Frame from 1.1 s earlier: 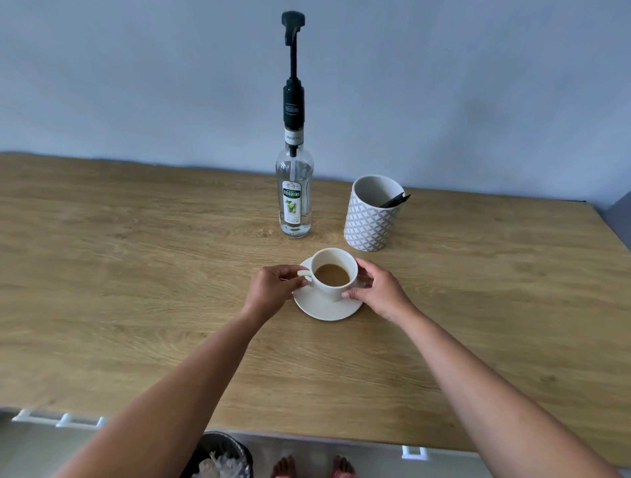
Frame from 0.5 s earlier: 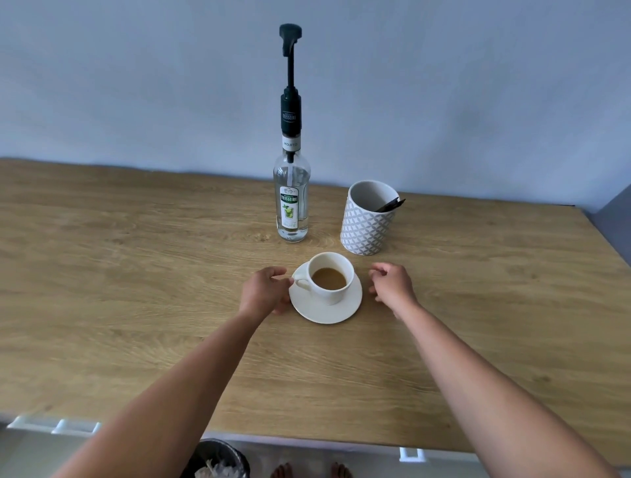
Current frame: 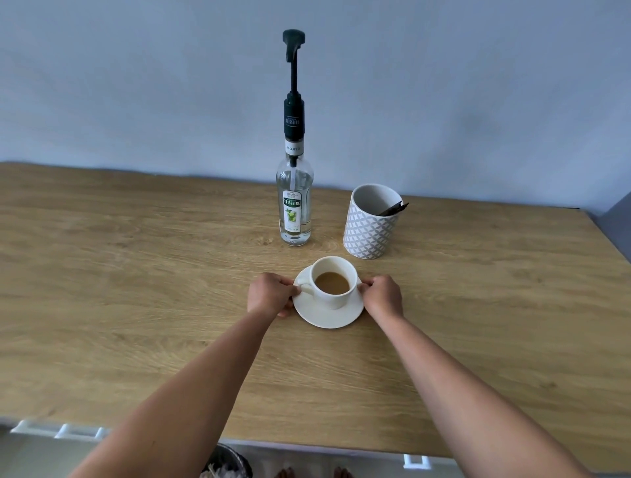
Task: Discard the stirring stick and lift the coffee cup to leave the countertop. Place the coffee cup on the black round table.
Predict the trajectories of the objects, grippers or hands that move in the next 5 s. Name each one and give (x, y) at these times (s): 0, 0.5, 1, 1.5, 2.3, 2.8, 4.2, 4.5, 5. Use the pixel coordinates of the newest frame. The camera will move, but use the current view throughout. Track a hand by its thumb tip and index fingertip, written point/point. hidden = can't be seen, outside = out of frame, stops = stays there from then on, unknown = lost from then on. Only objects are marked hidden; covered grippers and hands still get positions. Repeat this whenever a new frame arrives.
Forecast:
white coffee cup: (332, 281) (333, 282) (335, 281) (361, 276) (458, 316) (620, 438) hidden hidden hidden
white saucer: (328, 299) (329, 300) (332, 299) (360, 295) (451, 341) (598, 462) hidden hidden hidden
left hand: (295, 293)/(297, 288) (293, 294)/(294, 291) (297, 292)/(297, 289) (324, 287)/(329, 283) (407, 312)/(418, 307) (543, 404)/(557, 396) unknown
right hand: (361, 284)/(360, 284) (359, 287)/(360, 286) (364, 288)/(363, 285) (392, 283)/(386, 274) (495, 342)/(490, 324) outside unknown

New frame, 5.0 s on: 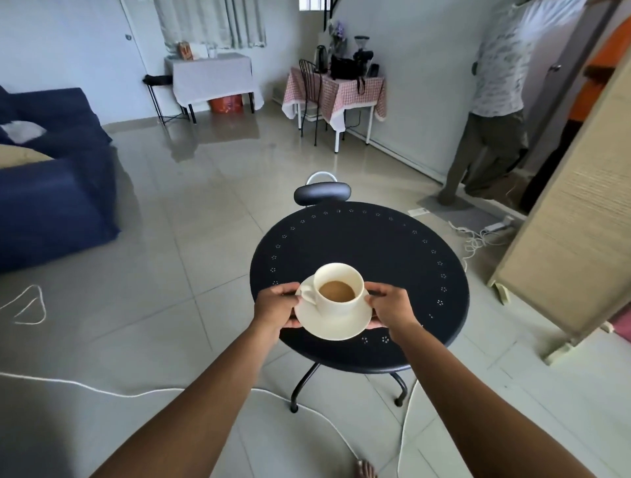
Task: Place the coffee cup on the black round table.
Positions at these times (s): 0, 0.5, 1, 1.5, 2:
white coffee cup: (337, 289) (373, 247) (362, 238) (349, 235) (345, 240)
white saucer: (333, 309) (374, 264) (362, 249) (348, 243) (344, 247)
left hand: (299, 299)/(301, 287) (345, 257)/(343, 249) (339, 243)/(337, 235) (329, 240)/(331, 230) (324, 244)/(326, 237)
right hand: (368, 298)/(360, 287) (399, 251)/(392, 241) (384, 242)/(378, 238) (370, 241)/(364, 237) (363, 243)/(358, 237)

